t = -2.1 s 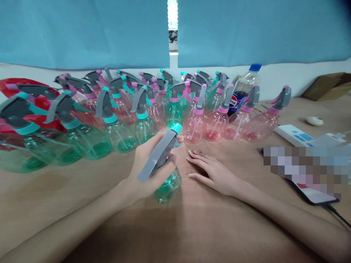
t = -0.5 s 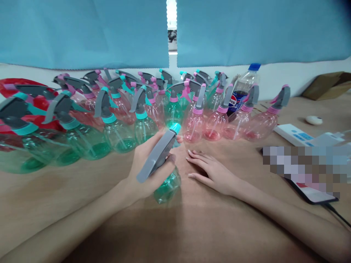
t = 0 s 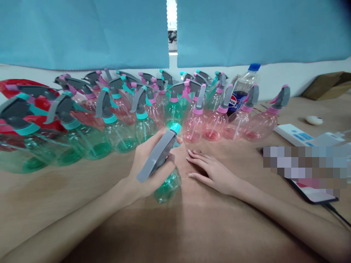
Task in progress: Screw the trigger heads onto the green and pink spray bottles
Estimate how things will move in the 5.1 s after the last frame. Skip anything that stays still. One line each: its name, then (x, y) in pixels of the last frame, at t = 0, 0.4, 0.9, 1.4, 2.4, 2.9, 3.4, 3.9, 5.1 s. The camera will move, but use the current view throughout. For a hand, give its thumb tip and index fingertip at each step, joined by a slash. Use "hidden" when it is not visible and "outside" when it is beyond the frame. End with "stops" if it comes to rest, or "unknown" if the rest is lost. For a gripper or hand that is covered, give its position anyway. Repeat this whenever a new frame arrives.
green spray bottle with grey and teal trigger head: (165, 171) (164, 171) (164, 171) (167, 165) stops
left hand: (173, 158)/(179, 145) (170, 158)/(174, 154) (171, 158)/(173, 153) (178, 155)/(180, 135) (178, 156)/(182, 133) (179, 156)/(183, 134) (177, 157)/(180, 141) (173, 158)/(179, 147) (177, 158)/(181, 138)

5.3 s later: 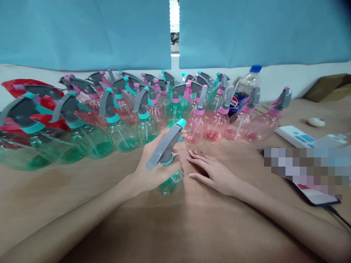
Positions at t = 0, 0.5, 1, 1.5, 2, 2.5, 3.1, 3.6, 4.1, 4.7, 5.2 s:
green spray bottle with grey and teal trigger head: (169, 163) (169, 163) (168, 163) (168, 164) (168, 165) (168, 162) (170, 166) (172, 154) (170, 134) (170, 124) (172, 116)
left hand: (178, 158)/(182, 140) (177, 156)/(181, 142) (176, 157)/(181, 141) (176, 158)/(180, 144) (174, 158)/(180, 148) (180, 154)/(183, 133) (186, 153)/(183, 129) (189, 143)/(183, 123) (151, 166)/(148, 148) (149, 175)/(154, 166) (172, 157)/(175, 153)
right hand: (191, 177)/(186, 160) (192, 177)/(187, 160) (191, 178)/(187, 160) (192, 177)/(187, 160) (191, 177)/(187, 161) (190, 185)/(184, 161) (171, 205)/(174, 149) (160, 184)/(172, 141) (166, 151)/(174, 126) (168, 136)/(178, 118) (186, 137)/(190, 124)

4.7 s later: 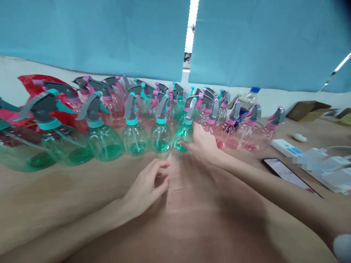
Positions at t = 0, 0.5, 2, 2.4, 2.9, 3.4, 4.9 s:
green spray bottle with grey and teal trigger head: (185, 129) (191, 121) stops
pink spray bottle with grey and pink trigger head: (210, 125) (210, 125) (210, 153) (190, 164) (186, 158) stops
left hand: (166, 178)/(171, 169) (187, 161)/(190, 157) (226, 146)/(215, 126) (198, 150)/(202, 141) (189, 149)/(198, 141) (190, 148)/(192, 146) (193, 148)/(194, 142)
right hand: (182, 140)/(190, 124) (202, 142)/(205, 130) (205, 167)/(210, 153) (192, 204)/(189, 160) (204, 196)/(194, 162) (203, 191)/(194, 163) (202, 181)/(194, 163)

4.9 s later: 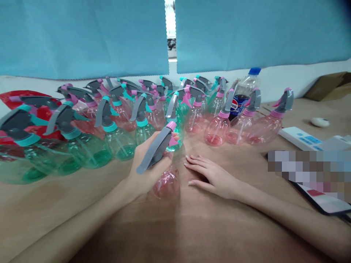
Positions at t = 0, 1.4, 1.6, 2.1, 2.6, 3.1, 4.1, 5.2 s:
left hand: (169, 155)/(170, 148) (168, 157)/(173, 148) (165, 157)/(172, 151) (164, 158)/(168, 156) (167, 160)/(171, 152) (167, 158)/(175, 144) (166, 157)/(174, 148) (168, 159)/(179, 144)

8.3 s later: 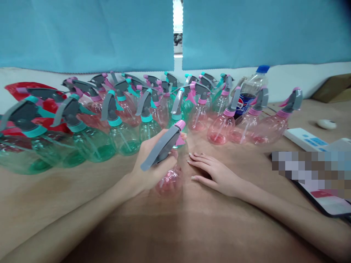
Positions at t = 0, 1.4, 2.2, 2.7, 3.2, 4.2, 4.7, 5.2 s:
pink spray bottle with grey and pink trigger head: (167, 163) (167, 163) (167, 163) (166, 164) (166, 163) (175, 162) (207, 146) (207, 131)
left hand: (172, 156)/(184, 141) (176, 154)/(186, 137) (172, 156)/(183, 145) (170, 156)/(176, 153) (171, 155)/(181, 147) (182, 154)/(189, 134) (219, 132)/(210, 118) (203, 144)/(193, 119)
right hand: (194, 180)/(187, 163) (194, 180)/(187, 163) (194, 180)/(187, 163) (194, 180)/(187, 163) (193, 180)/(187, 163) (194, 180)/(187, 163) (204, 171)/(206, 145) (201, 141)/(209, 131)

